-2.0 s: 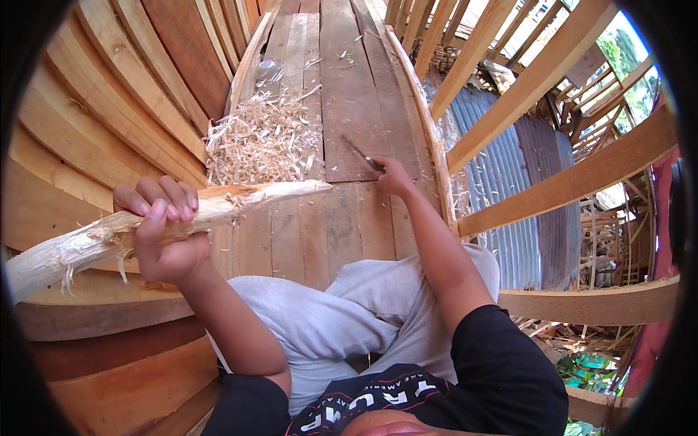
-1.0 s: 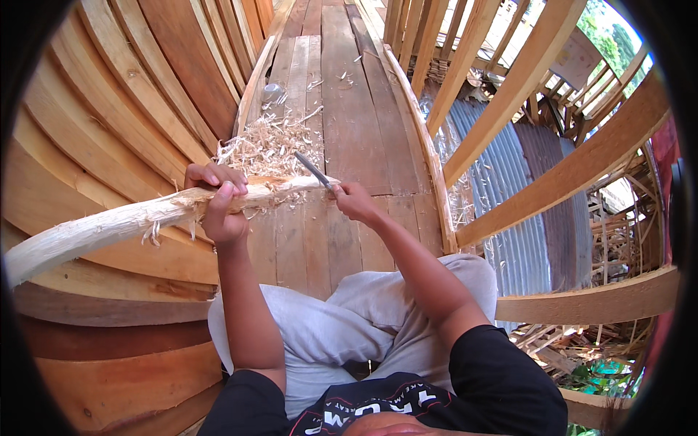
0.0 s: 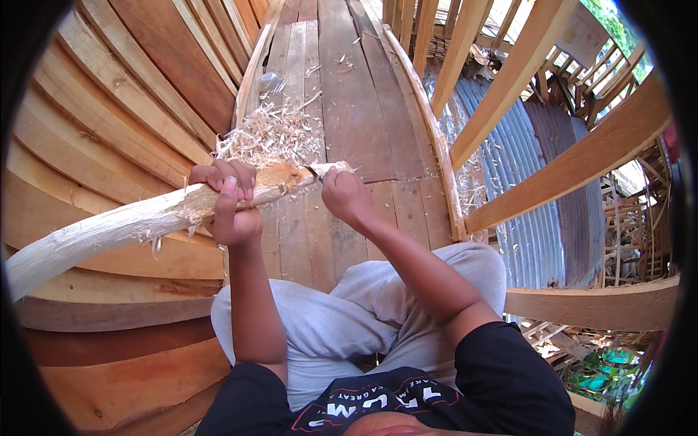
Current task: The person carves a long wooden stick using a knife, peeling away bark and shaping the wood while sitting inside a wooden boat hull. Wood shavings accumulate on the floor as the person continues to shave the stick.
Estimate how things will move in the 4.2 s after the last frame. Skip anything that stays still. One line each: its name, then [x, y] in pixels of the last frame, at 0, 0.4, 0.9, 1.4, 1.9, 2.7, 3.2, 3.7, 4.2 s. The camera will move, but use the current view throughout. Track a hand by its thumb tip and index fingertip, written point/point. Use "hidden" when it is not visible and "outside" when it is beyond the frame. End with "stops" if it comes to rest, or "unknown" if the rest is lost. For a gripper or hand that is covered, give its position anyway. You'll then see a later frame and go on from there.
long pale wooden stick: [192, 204] [193, 207] [181, 210] [181, 204] [181, 209] [177, 214] [189, 204] [188, 208] [184, 209]
metal carving knife: [312, 172] [346, 168] [302, 162] [320, 166] [309, 169] [298, 168] [338, 164] [343, 169] [318, 170]
left hand: [230, 182]/[218, 185] [230, 186]/[216, 185] [219, 189]/[205, 190] [220, 185]/[207, 184] [218, 189]/[205, 189] [215, 194]/[202, 196] [231, 182]/[217, 184] [228, 188]/[213, 188] [224, 188]/[209, 189]
right hand: [332, 168]/[334, 189] [361, 170]/[362, 184] [331, 168]/[335, 180] [343, 168]/[344, 180] [330, 170]/[335, 183] [323, 170]/[330, 183] [354, 172]/[357, 183] [355, 172]/[359, 180] [341, 171]/[343, 179]

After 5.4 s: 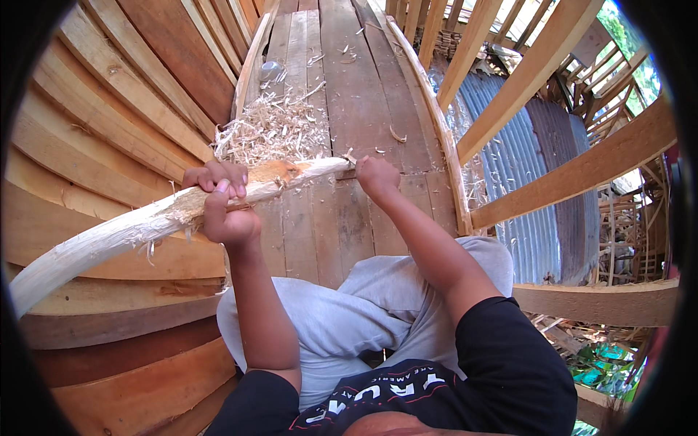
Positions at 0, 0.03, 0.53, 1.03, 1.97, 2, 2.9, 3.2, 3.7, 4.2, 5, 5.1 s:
long pale wooden stick: [185, 207] [185, 207] [181, 211] [177, 218] [167, 217] [166, 218] [178, 211] [176, 204] [159, 218] [180, 210] [197, 218] [191, 214]
metal carving knife: [349, 160] [348, 161] [364, 148] [349, 142] [335, 118] [337, 121] [314, 168] [371, 172] [375, 178] [369, 167] [324, 160] [313, 158]
left hand: [224, 187]/[208, 186] [224, 187]/[208, 186] [221, 193]/[204, 190] [215, 200]/[200, 195] [209, 203]/[191, 197] [211, 203]/[193, 197] [214, 186]/[219, 184] [233, 176]/[229, 177] [209, 188]/[211, 188] [217, 186]/[221, 185] [237, 200]/[238, 199] [228, 198]/[230, 197]
right hand: [364, 159]/[369, 172] [365, 157]/[370, 171] [371, 157]/[370, 172] [354, 151]/[369, 173] [352, 130]/[353, 151] [352, 131]/[351, 151] [341, 170]/[344, 184] [378, 174]/[385, 183] [400, 179]/[406, 180] [378, 153]/[382, 172] [352, 164]/[357, 176] [342, 164]/[350, 173]

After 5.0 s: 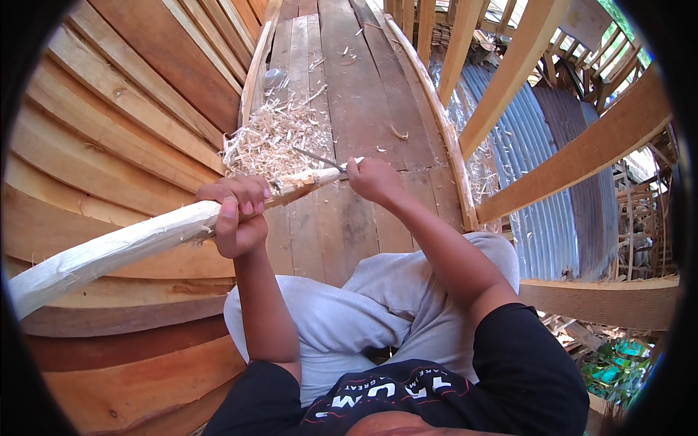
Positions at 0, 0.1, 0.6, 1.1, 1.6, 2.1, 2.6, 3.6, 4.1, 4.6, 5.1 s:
long pale wooden stick: [194, 221] [190, 218] [182, 221] [183, 217] [181, 218] [180, 218] [183, 215] [166, 194] [178, 200] [174, 212] [171, 214]
metal carving knife: [326, 161] [313, 160] [334, 147] [356, 162] [324, 183] [322, 184] [330, 180] [325, 166] [330, 171] [312, 186] [313, 185]
left hand: [228, 204]/[230, 203] [221, 202]/[224, 201] [212, 209]/[215, 206] [209, 209]/[212, 198] [204, 183]/[198, 190] [209, 181]/[199, 189] [210, 180]/[205, 189] [228, 167]/[216, 172] [214, 169]/[206, 177] [196, 176]/[189, 187] [189, 182]/[188, 192]
right hand: [353, 163]/[360, 175] [341, 164]/[351, 172] [347, 172]/[356, 177] [351, 161]/[358, 178] [339, 175]/[345, 192] [342, 179]/[350, 191] [344, 178]/[347, 191] [348, 171]/[353, 186] [350, 171]/[352, 186] [337, 175]/[344, 193] [332, 177]/[341, 197]

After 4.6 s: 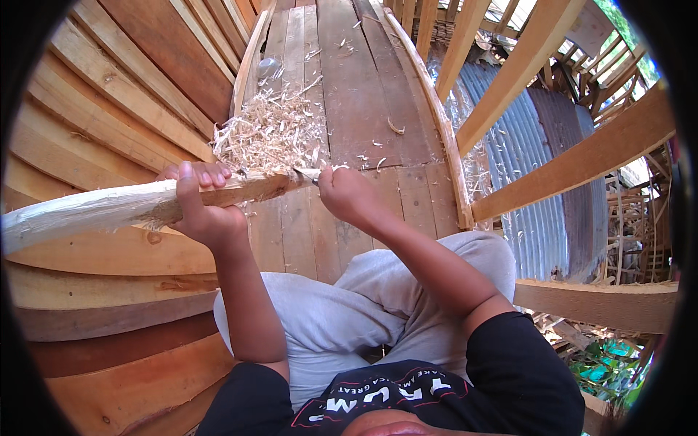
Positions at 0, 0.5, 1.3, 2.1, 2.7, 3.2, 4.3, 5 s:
long pale wooden stick: [164, 203] [160, 204] [161, 199] [158, 203] [168, 192] [171, 190] [168, 190] [167, 203]
metal carving knife: [308, 178] [308, 177] [322, 165] [293, 176] [347, 166] [346, 166] [337, 162] [351, 175]
left hand: [188, 164]/[180, 175] [180, 170]/[179, 180] [177, 169]/[178, 174] [177, 170]/[175, 180] [195, 153]/[186, 162] [200, 155]/[190, 163] [194, 162]/[187, 167] [196, 171]/[185, 174]
right hand: [334, 167]/[340, 186] [329, 169]/[337, 190] [341, 165]/[347, 185] [321, 174]/[332, 199] [357, 159]/[362, 178] [356, 161]/[360, 177] [357, 168]/[359, 176] [369, 180]/[372, 185]

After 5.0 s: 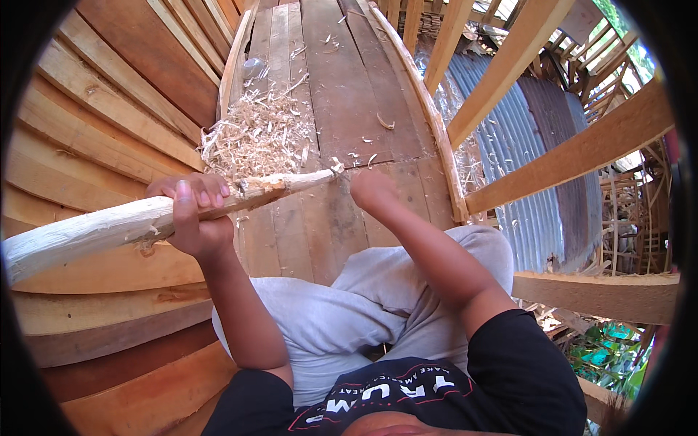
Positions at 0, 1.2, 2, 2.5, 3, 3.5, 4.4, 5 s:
long pale wooden stick: [156, 219] [116, 247] [120, 236] [115, 244] [109, 248] [110, 217] [114, 185] [108, 158]
metal carving knife: [341, 174] [389, 127] [354, 82] [352, 164] [353, 84] [321, 178] [341, 166] [333, 161]
left hand: [183, 184]/[172, 188] [131, 235]/[129, 233] [139, 222]/[134, 218] [131, 229]/[125, 225] [126, 232]/[121, 229] [124, 186]/[118, 188] [125, 186]/[109, 159] [160, 146]/[126, 145]
right hand: [361, 179]/[363, 184] [393, 136]/[401, 129] [349, 104]/[352, 107] [369, 164]/[368, 161] [333, 117]/[335, 107] [338, 176]/[332, 170] [343, 164]/[342, 154] [343, 160]/[335, 156]

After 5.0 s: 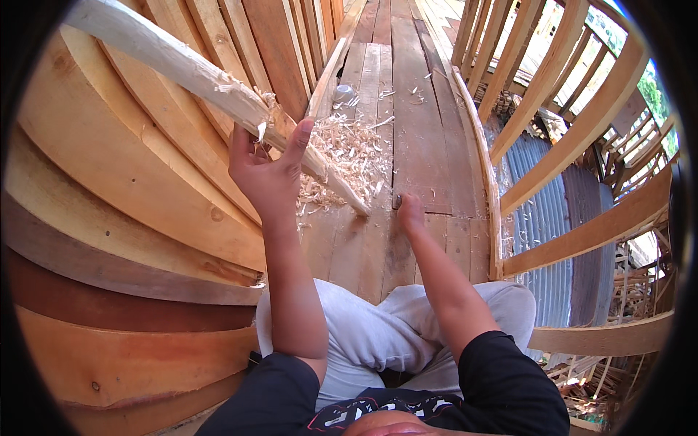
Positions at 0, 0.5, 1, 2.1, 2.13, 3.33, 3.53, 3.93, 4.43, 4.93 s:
long pale wooden stick: [245, 107] [233, 103] [231, 120] [320, 179] [321, 178] [307, 188] [312, 190] [306, 190] [317, 192] [307, 188]
metal carving knife: [396, 201] [394, 142] [396, 174] [408, 177] [408, 175] [396, 168] [396, 170] [411, 174] [403, 174] [405, 173]
left hand: [310, 124]/[266, 106] [312, 122]/[265, 115] [288, 130]/[252, 99] [360, 166]/[346, 172] [360, 167]/[347, 171] [342, 195]/[327, 185] [347, 195]/[331, 184] [338, 197]/[323, 186] [353, 197]/[338, 188] [345, 194]/[331, 187]
right hand: [404, 203]/[398, 197] [377, 143]/[374, 149] [401, 193]/[403, 200] [415, 189]/[406, 210] [415, 188]/[406, 210] [416, 182]/[410, 197] [417, 181]/[409, 199] [413, 184]/[406, 202] [421, 184]/[414, 199] [421, 184]/[414, 200]

